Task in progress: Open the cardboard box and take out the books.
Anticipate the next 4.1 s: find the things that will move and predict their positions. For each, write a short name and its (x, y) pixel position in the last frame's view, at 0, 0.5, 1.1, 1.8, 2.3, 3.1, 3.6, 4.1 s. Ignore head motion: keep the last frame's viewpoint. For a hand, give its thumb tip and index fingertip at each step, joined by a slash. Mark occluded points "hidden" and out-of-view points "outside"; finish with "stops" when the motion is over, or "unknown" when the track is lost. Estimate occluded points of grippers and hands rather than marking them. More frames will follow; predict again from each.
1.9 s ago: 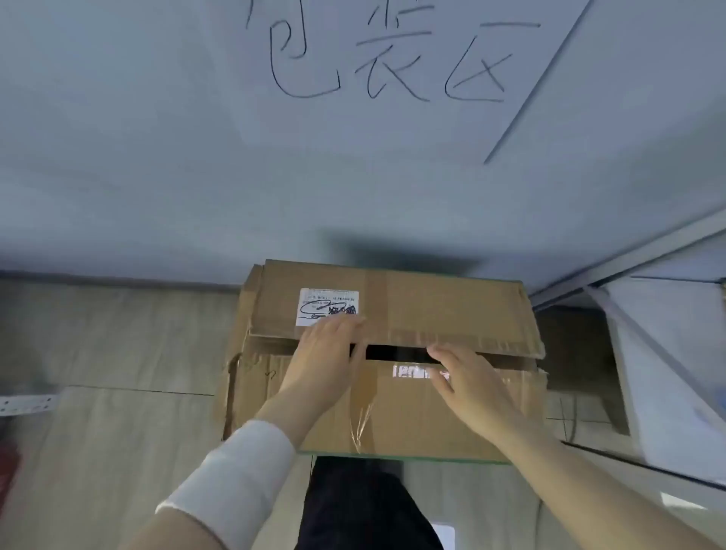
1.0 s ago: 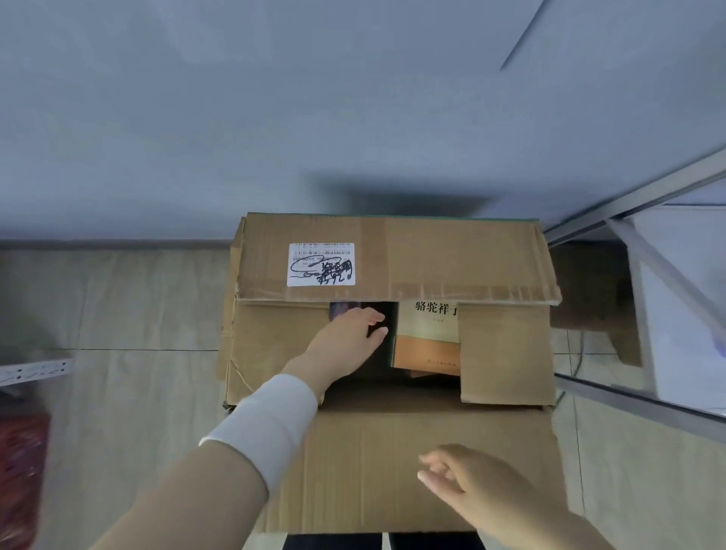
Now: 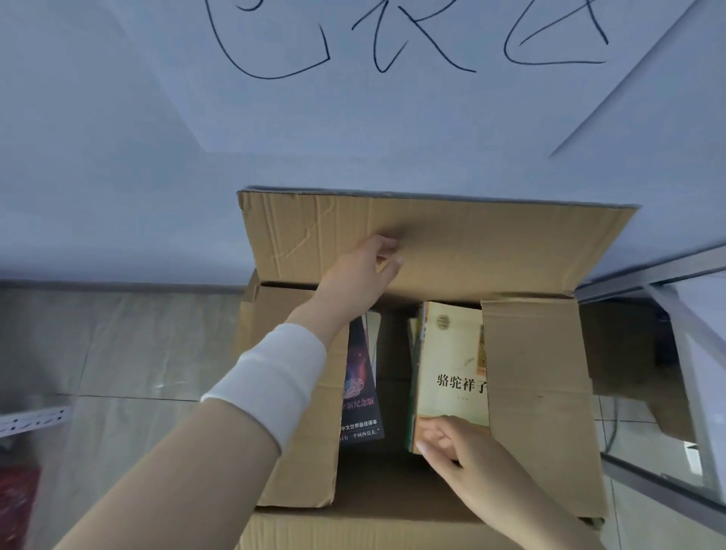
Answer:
brown cardboard box: (420, 391) (410, 401) (388, 421) (408, 410) (448, 425) (418, 404) stops
cream and orange book stack (骆驼祥子): (456, 376) (456, 376) (456, 376) (456, 376) (456, 376) (466, 381) (471, 383) (504, 407)
left hand: (400, 257)/(396, 243) (373, 378)/(366, 365) (214, 415)/(204, 380) (420, 414)/(408, 388) (456, 447)/(433, 423) (435, 420)/(404, 398) (442, 423)/(411, 406) (454, 467)/(443, 444)
right hand: (414, 433)/(408, 406) (407, 435)/(401, 415) (384, 476)/(381, 452) (462, 451)/(472, 421) (695, 484)/(677, 453) (493, 354)/(496, 355) (497, 346)/(502, 346) (547, 390)/(553, 364)

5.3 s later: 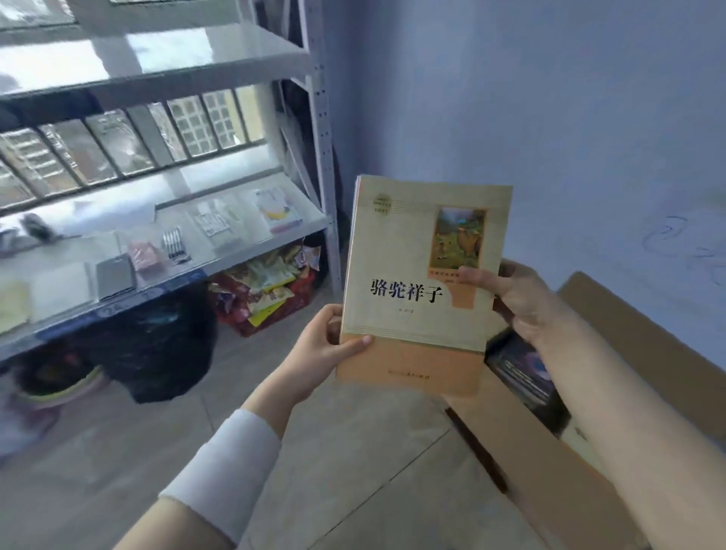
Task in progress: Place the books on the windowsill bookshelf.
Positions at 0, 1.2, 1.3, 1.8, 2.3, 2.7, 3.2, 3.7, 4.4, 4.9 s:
cream and orange book stack (骆驼祥子): (422, 286) outside outside outside outside outside outside outside outside outside
left hand: (371, 336)/(362, 314) outside outside outside outside outside outside outside outside outside
right hand: (458, 271)/(459, 263) outside outside outside outside outside outside outside outside outside

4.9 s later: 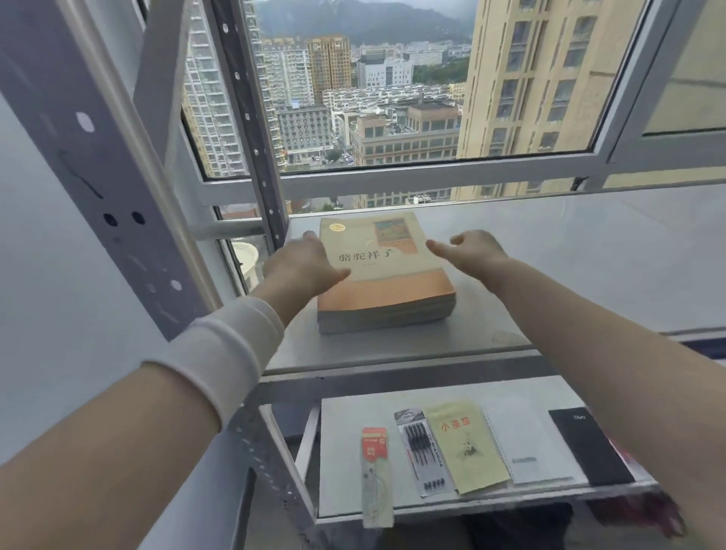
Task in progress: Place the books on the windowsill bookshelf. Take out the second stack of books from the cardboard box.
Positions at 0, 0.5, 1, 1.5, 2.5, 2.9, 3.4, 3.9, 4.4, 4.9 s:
left hand: (349, 268)/(312, 245) outside/(718, 308) unknown
right hand: (425, 243)/(452, 253) outside unknown

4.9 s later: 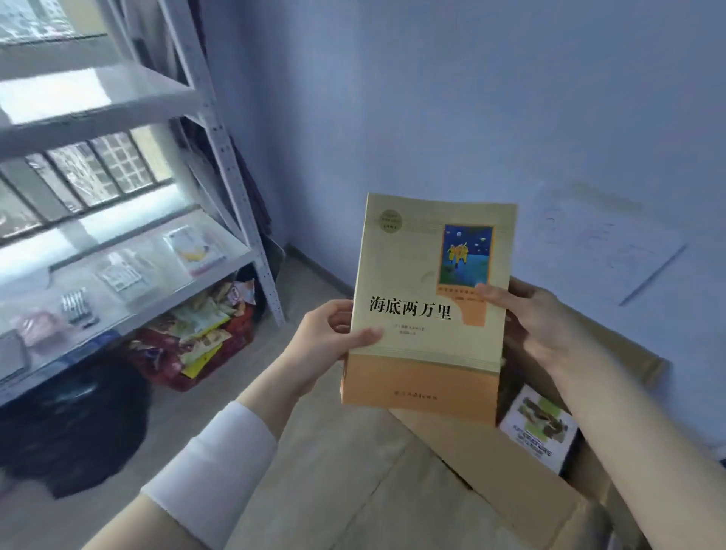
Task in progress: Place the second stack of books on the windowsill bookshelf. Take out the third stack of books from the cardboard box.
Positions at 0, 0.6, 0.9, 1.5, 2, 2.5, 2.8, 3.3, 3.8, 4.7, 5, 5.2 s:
cream and orange book stack (海底两万里): (429, 308) outside outside outside outside outside outside outside outside outside hidden hidden
left hand: (380, 334)/(370, 312) outside outside outside outside outside outside outside outside outside outside (130, 347)/(162, 294)
right hand: (477, 291)/(472, 283) outside outside outside outside outside outside outside outside outside outside/(29, 276) (174, 421)/(241, 375)

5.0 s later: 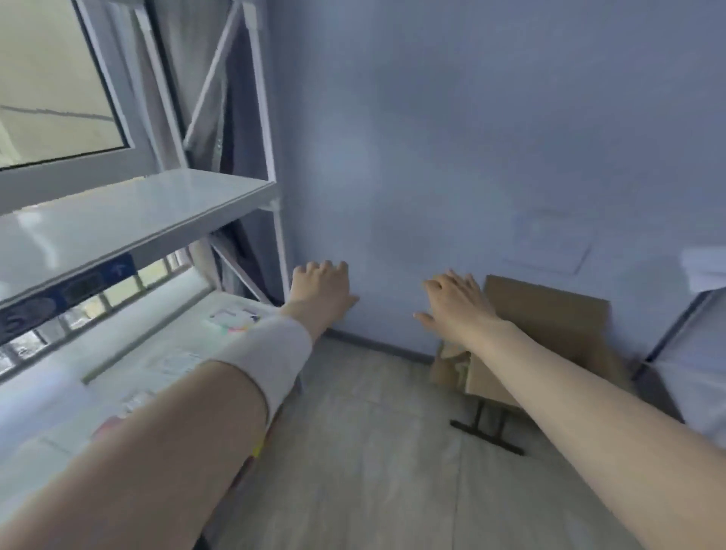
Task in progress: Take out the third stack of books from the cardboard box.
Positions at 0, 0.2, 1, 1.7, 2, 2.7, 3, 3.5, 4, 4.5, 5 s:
white and green Literature of Classic book stack: hidden hidden (559, 374) (559, 374) (556, 380) (553, 384) (558, 373) (576, 327) (581, 282) (485, 242) (266, 259)
left hand: (356, 293)/(338, 269) (480, 304)/(463, 281) (581, 301)/(569, 293) (564, 353)/(547, 351) (547, 375)/(530, 381) (543, 383)/(530, 390) (547, 375)/(536, 383) (565, 329)/(550, 338) (566, 293)/(549, 293) (471, 267)/(447, 268) (252, 305)/(210, 310)
right hand: (414, 307)/(423, 277) (534, 325)/(541, 300) (627, 320)/(635, 310) (584, 346)/(595, 352) (563, 372)/(578, 384) (558, 374)/(562, 383) (563, 363)/(564, 367) (589, 317)/(588, 321) (597, 272)/(597, 269) (500, 225)/(499, 222) (284, 230)/(277, 231)

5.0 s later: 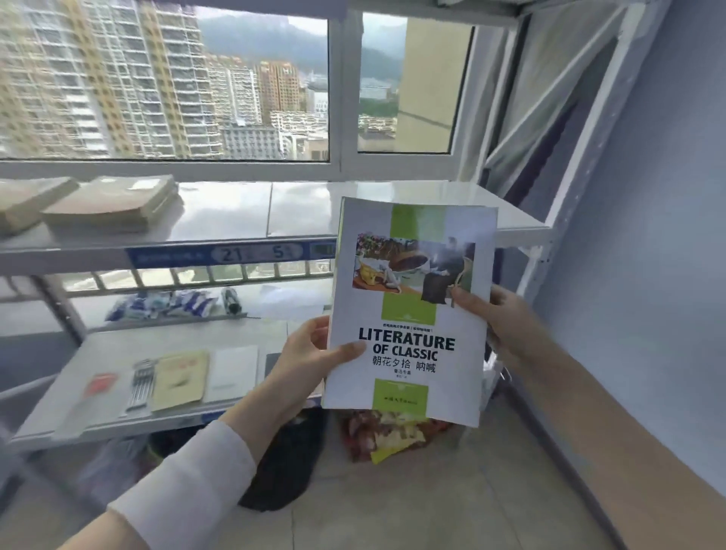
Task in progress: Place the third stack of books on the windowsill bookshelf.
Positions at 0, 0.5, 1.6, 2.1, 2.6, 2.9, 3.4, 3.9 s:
white and green Literature of Classic book stack: (411, 312) (278, 182) (229, 159) (224, 192) (222, 192) stops
left hand: (366, 348)/(345, 324) (249, 215)/(232, 207) (210, 185)/(203, 186) (201, 199)/(194, 209) (198, 200)/(191, 206) (200, 197)/(188, 201) (213, 171)/(199, 153) (342, 236)/(347, 216)
right hand: (452, 292)/(451, 288) (300, 172)/(306, 166) (257, 158)/(258, 160) (241, 180)/(251, 199) (242, 186)/(254, 195) (241, 184)/(256, 194) (263, 166)/(290, 171) (392, 257)/(423, 230)

